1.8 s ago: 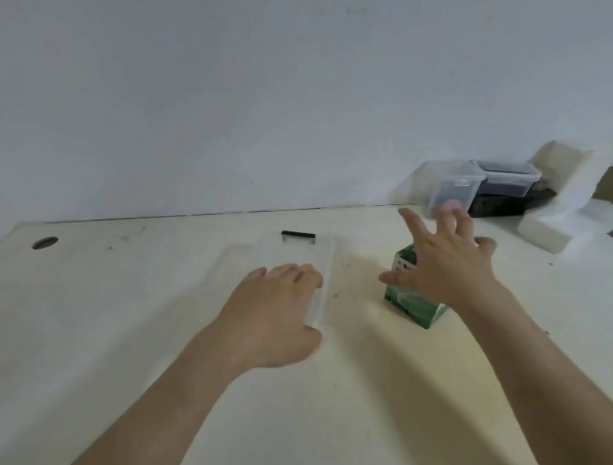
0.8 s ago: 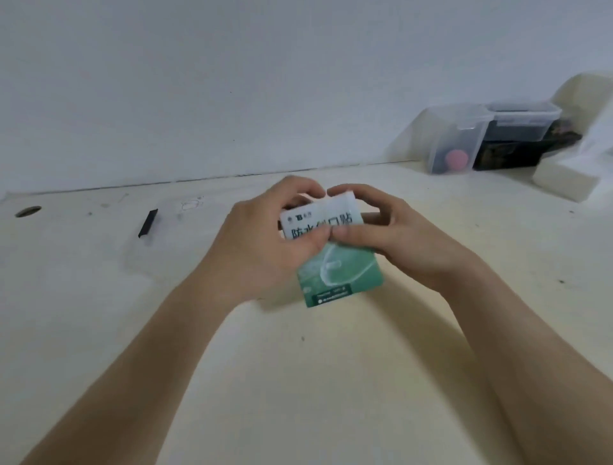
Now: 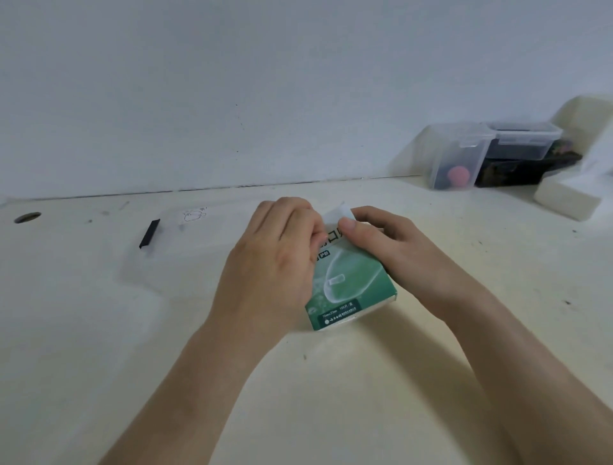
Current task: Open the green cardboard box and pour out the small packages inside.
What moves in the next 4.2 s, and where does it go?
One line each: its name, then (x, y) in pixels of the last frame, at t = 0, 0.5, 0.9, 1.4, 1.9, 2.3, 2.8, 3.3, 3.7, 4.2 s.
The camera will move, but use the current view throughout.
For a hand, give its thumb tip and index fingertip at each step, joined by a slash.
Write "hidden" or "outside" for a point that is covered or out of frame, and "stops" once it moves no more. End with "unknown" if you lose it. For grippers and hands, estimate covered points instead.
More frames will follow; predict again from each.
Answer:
green cardboard bandage box: (347, 271) (345, 285) (342, 277) (345, 278) (348, 284) (366, 283) (372, 279) (363, 272) (365, 256) (345, 264)
left hand: (307, 230)/(308, 233) (305, 226)/(313, 236) (358, 291)/(347, 225) (347, 295)/(341, 228) (354, 280)/(347, 221) (342, 294)/(339, 245) (346, 253)/(359, 233) (292, 205)/(310, 227) (301, 199)/(279, 194) (310, 228)/(301, 216)
right hand: (338, 222)/(329, 232) (350, 271)/(336, 232) (352, 284)/(338, 215) (359, 292)/(339, 213) (373, 299)/(349, 220) (364, 249)/(344, 231) (358, 242)/(357, 226) (357, 250)/(349, 208) (393, 273)/(382, 186) (363, 201)/(372, 189)

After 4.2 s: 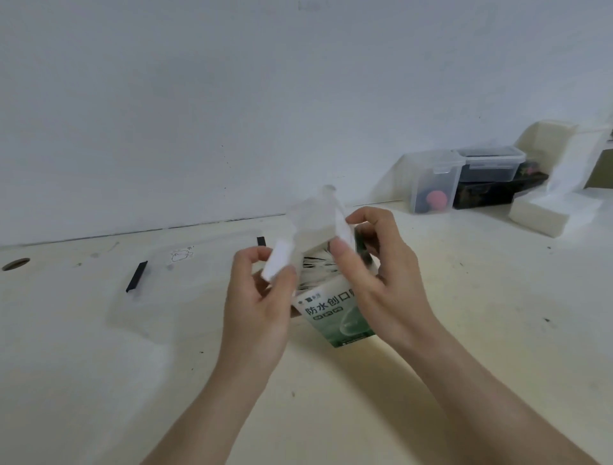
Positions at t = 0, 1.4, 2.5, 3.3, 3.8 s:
green cardboard bandage box: (332, 292) (344, 268) (388, 219) (335, 245) (348, 237)
pile of small bandage packets: hidden hidden (328, 262) (338, 326) (338, 326)
left hand: (291, 263)/(281, 252) (321, 279)/(325, 281) (289, 254)/(309, 242) (319, 256)/(324, 253) (294, 234)/(309, 212)
right hand: (335, 237)/(345, 225) (348, 294)/(369, 240) (379, 235)/(418, 202) (334, 273)/(356, 224) (344, 257)/(360, 216)

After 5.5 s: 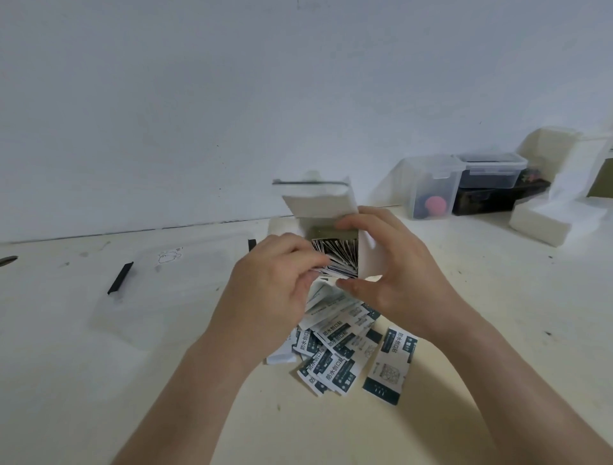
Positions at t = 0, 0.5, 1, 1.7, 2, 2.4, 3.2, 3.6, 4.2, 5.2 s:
green cardboard bandage box: (330, 251) (359, 233) (341, 234) (307, 256) (340, 235) (354, 234) (320, 251) (330, 240) (341, 239) (368, 228)
left hand: (314, 269)/(329, 256) (300, 271)/(309, 265) (322, 273)/(339, 248) (301, 246)/(282, 285) (286, 243)/(297, 221) (271, 274)/(316, 271) (321, 255)/(322, 271) (302, 237)/(310, 239) (312, 254)/(327, 238) (296, 252)/(300, 253)
right hand: (335, 283)/(333, 223) (349, 259)/(368, 214) (365, 269)/(355, 215) (331, 292)/(308, 231) (346, 272)/(349, 210) (359, 269)/(361, 210) (341, 285)/(321, 224) (338, 280)/(334, 218) (340, 272)/(376, 181) (372, 260)/(391, 175)

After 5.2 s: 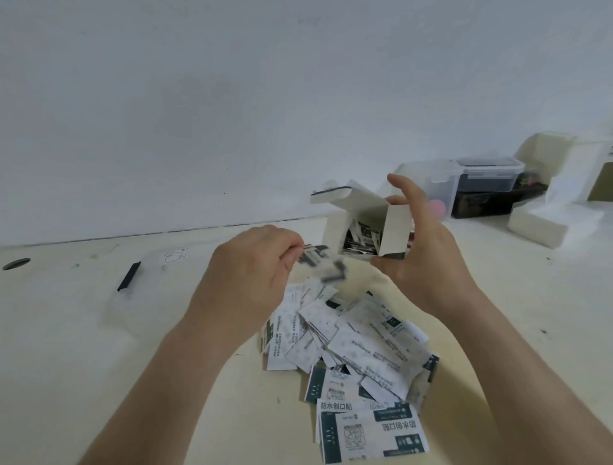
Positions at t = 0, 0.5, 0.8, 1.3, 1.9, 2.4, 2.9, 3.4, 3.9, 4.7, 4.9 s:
green cardboard bandage box: (366, 228) (363, 230) (356, 231) (346, 237) (354, 238) (346, 233) (329, 229) (333, 242) (326, 220) (378, 232) (383, 236)
pile of small bandage packets: (352, 362) (352, 362) (344, 351) (330, 342) stops
left hand: (296, 250)/(300, 253) (295, 324)/(313, 279) (398, 431)/(412, 356) (325, 259)/(336, 239) (319, 266)/(319, 264) (329, 258)/(336, 233) (311, 242)/(298, 209) (304, 248)/(305, 220) (302, 263)/(288, 243) (366, 322)/(391, 331) outside/(439, 375)
right hand: (370, 259)/(387, 177) (361, 261)/(376, 188) (365, 262)/(375, 185) (366, 272)/(366, 186) (373, 268)/(378, 189) (374, 269)/(372, 185) (373, 270)/(344, 208) (354, 248)/(340, 216) (359, 249)/(364, 247) (404, 235)/(408, 233) (418, 234)/(420, 231)

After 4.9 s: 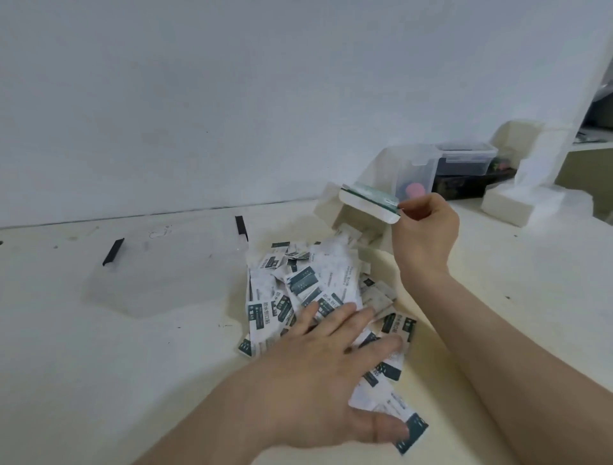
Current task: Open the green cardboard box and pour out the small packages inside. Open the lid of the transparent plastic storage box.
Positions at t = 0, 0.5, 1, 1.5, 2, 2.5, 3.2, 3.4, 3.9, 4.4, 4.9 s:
green cardboard bandage box: (367, 213) (361, 181) (325, 182) (388, 202) (367, 220) stops
transparent plastic storage box: (175, 266) (175, 266) (175, 266) (175, 266) (175, 266) (175, 266) (175, 266) (173, 280) (160, 282) (162, 292) (162, 292)
transparent plastic lid with sticker: (177, 241) (177, 241) (177, 241) (177, 241) (177, 241) (177, 241) (177, 241) (179, 253) (155, 250) (149, 241) (135, 228)
pile of small bandage packets: (321, 307) (305, 271) (307, 306) (307, 277) (294, 302) stops
left hand: (408, 427)/(416, 332) (346, 298)/(346, 260) (306, 231)/(282, 181) (347, 290)/(345, 257) (293, 226)/(312, 218) (134, 245)/(144, 229) (78, 247)/(96, 234) (114, 254)/(114, 271) (89, 228)/(93, 245) (84, 231)/(91, 207) (71, 223)/(87, 213)
right hand: (399, 209)/(401, 207) (390, 189)/(393, 186) (344, 224)/(346, 219) (408, 160)/(415, 161) (406, 183)/(417, 177) (238, 216)/(249, 215) (248, 215)/(259, 238) (243, 225)/(262, 254) (234, 227)/(252, 249) (192, 230)/(220, 226) (212, 222)/(205, 207)

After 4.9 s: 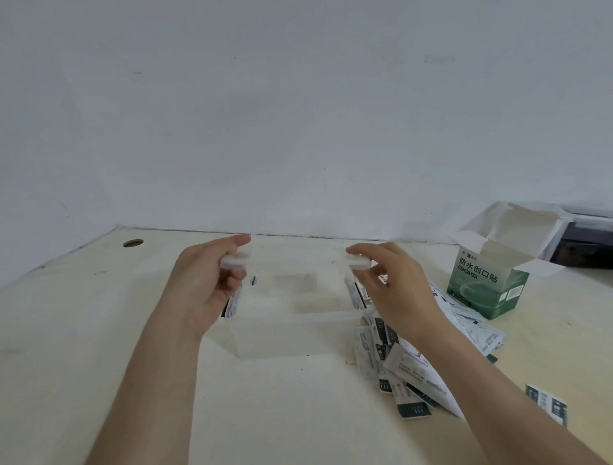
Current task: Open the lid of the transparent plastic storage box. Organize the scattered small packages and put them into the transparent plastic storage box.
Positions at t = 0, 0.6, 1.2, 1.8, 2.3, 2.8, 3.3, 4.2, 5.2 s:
transparent plastic storage box: (295, 316) (277, 313) (258, 305) (285, 299) stops
transparent plastic lid with sticker: (295, 259) (314, 255) hidden hidden hidden hidden hidden hidden hidden
handful of bandage packets: hidden hidden hidden (397, 318) (381, 272) (386, 261) (406, 286) (460, 288) (435, 325)
handful of bandage packets: hidden hidden hidden (425, 313) (426, 294) (450, 284) (418, 303) hidden hidden
left hand: (240, 245)/(251, 239) (239, 272)/(242, 267) (339, 287)/(346, 287) (404, 331)/(412, 288) (371, 277)/(388, 241) (375, 277)/(377, 251) (402, 293)/(404, 271) (386, 299)/(394, 268) (445, 360)/(474, 281)
right hand: (352, 262)/(344, 246) (354, 242)/(352, 260) (392, 307)/(382, 279) (417, 323)/(410, 297) (428, 303)/(425, 273) (441, 276)/(432, 268) (431, 272)/(392, 271) (455, 276)/(445, 271) (399, 317)/(387, 308)

